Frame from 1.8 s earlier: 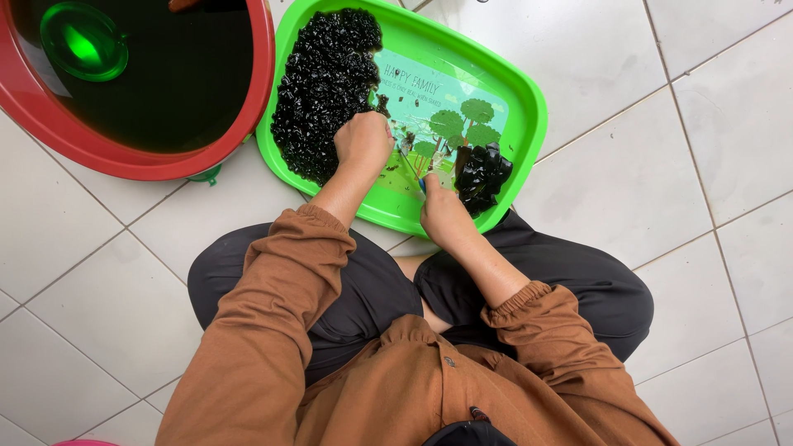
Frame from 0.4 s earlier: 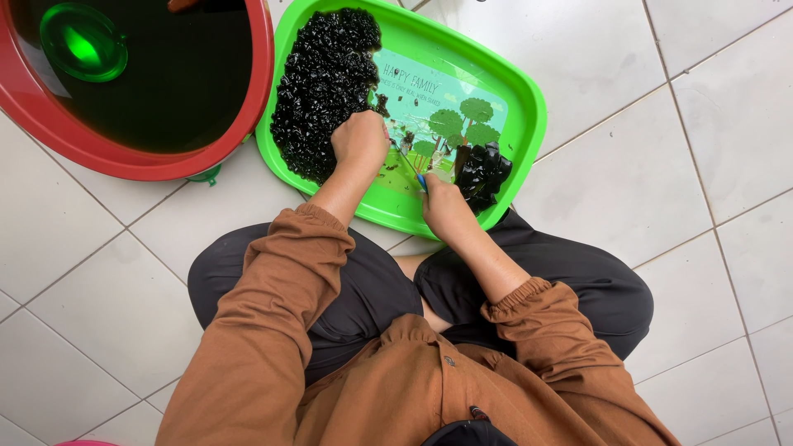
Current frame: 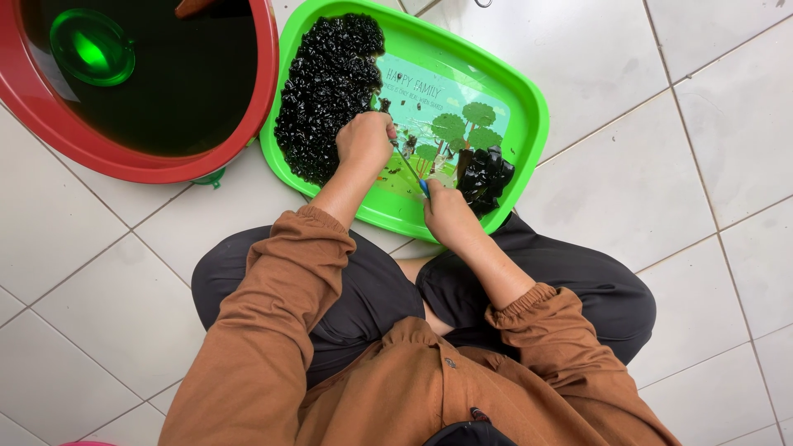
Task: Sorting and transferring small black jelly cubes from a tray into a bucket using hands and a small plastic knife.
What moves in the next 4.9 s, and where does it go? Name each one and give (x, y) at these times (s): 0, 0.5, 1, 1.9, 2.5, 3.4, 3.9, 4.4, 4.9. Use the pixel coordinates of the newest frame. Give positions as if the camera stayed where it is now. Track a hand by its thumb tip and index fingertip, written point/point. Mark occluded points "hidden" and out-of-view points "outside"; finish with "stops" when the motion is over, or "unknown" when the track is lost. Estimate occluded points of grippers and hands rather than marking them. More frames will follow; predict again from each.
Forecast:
small knife with blue handle: (416, 177) (414, 176) (418, 182) (413, 174) (420, 176) (411, 192) (397, 188) (386, 185) (552, 173)
small clump of black jelly bits: hidden hidden hidden hidden hidden (385, 112) (382, 108) (369, 98) (377, 113)
left hand: (383, 144)/(392, 143) (384, 143)/(387, 152) (382, 142)/(388, 145) (386, 146)/(391, 143) (383, 144)/(390, 133) (377, 128)/(380, 107) (382, 115)/(388, 100) (362, 119)/(367, 96) (453, 183)/(470, 156)
right hand: (428, 201)/(426, 190) (422, 199)/(420, 179) (430, 203)/(427, 189) (419, 195)/(418, 178) (429, 196)/(427, 184) (426, 209)/(424, 202) (411, 204)/(405, 190) (399, 207)/(393, 189) (555, 202)/(559, 180)

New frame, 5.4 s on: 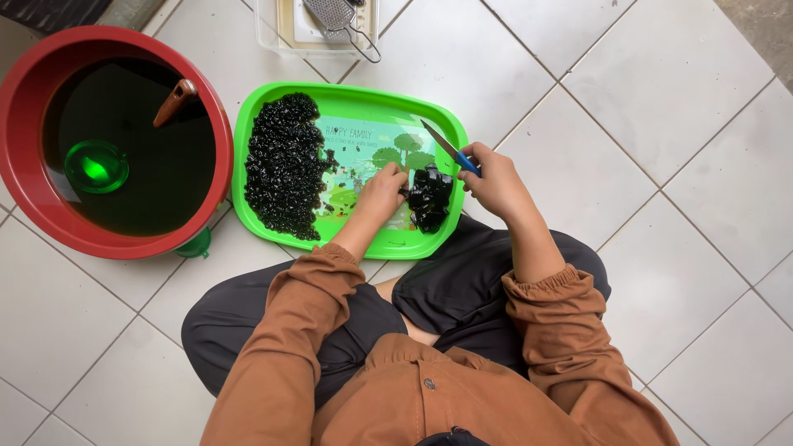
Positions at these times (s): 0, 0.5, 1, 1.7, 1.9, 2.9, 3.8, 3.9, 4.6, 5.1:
small knife with blue handle: (454, 152) (401, 206) (399, 185) (372, 194) (368, 186) (381, 216) (374, 178) (373, 184) (378, 179) (362, 180)
black jelly slab: (405, 192) (338, 164) (356, 178) (359, 177) (360, 178) (361, 180) (357, 177) stops
left hand: (400, 196)/(402, 191) (344, 167)/(341, 169) (340, 175)/(337, 155) (354, 175)/(351, 163) (358, 175)/(354, 169) (356, 174)/(352, 169) (345, 172)/(342, 170) stops
right hand: (464, 174)/(461, 157) (421, 212)/(412, 204) (416, 202)/(407, 186) (385, 220)/(375, 189) (386, 219)/(374, 184) (397, 251)/(392, 221) (396, 201)/(382, 181) (394, 201)/(379, 185) (407, 212)/(394, 190) (382, 202)/(369, 181)

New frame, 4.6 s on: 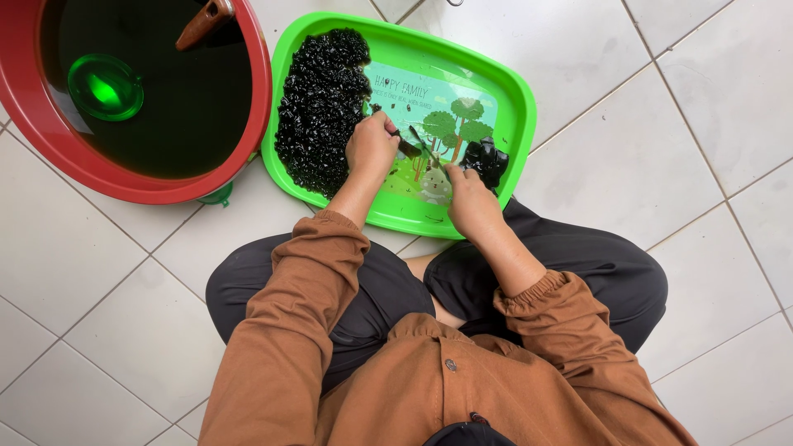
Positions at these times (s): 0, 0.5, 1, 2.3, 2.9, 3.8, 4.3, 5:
small knife with blue handle: (432, 155) (416, 154) (416, 154) (411, 153) (418, 170) (410, 158) (416, 193) (421, 177)
right hand: (460, 197)/(448, 170) (434, 182)/(422, 155) (438, 191)/(425, 158) (429, 189)/(420, 156) (433, 202)/(426, 169) (423, 193)/(417, 163) (431, 228)/(427, 197) (444, 205)/(429, 179)

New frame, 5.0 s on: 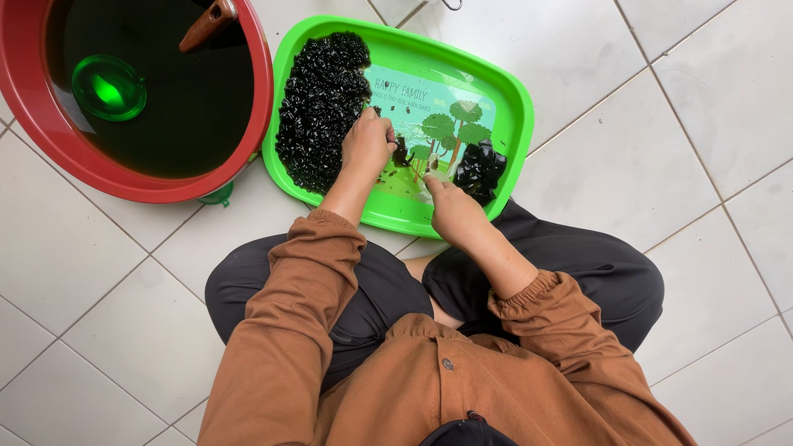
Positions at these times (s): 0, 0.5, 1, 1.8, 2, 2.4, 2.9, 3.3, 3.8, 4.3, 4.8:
small knife with blue handle: (420, 176) (419, 180) (428, 147) (428, 152) (425, 154) (429, 159) (421, 159) (427, 168) (414, 163) (416, 160) (421, 160)
left hand: (392, 147)/(388, 145) (389, 149)/(402, 131) (406, 156)/(399, 142) (400, 146)/(398, 138) (401, 145)/(398, 140) (400, 141)/(394, 142) (396, 143)/(394, 142) stops
right hand: (443, 204)/(429, 178) (446, 203)/(429, 184) (453, 172)/(436, 147) (447, 178)/(436, 154) (446, 177)/(432, 154) (454, 182)/(436, 157) (438, 180)/(426, 157) (448, 193)/(436, 173) (432, 187)/(422, 162) (436, 184)/(423, 163) (443, 181)/(429, 165)

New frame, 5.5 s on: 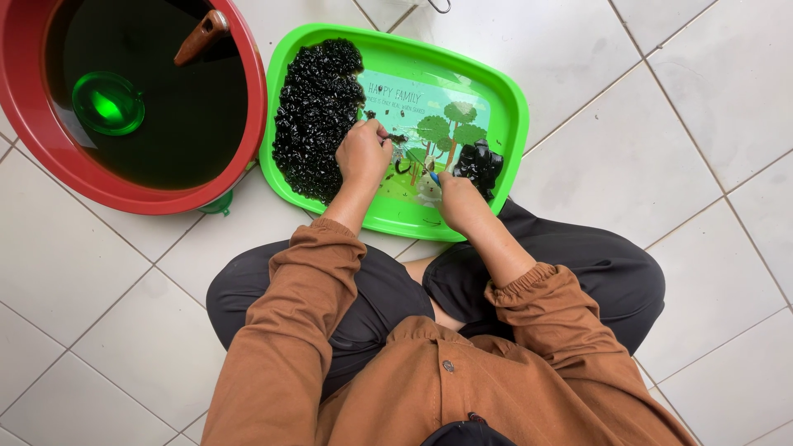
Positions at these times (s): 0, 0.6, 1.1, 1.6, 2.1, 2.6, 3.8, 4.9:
small knife with blue handle: (429, 172) (423, 169) (424, 165) (431, 161) (413, 169) (412, 168) (408, 167) (406, 171)
left hand: (385, 144)/(384, 140) (394, 141)/(391, 140) (401, 145)/(398, 137) (377, 135)/(385, 129) (384, 154)/(383, 146) (383, 151)/(377, 141) (379, 157)/(378, 153) (380, 160)/(377, 157)
right hand: (449, 199)/(441, 186) (442, 195)/(436, 189) (441, 192)/(437, 186) (446, 194)/(444, 185) (428, 192)/(427, 187) stops

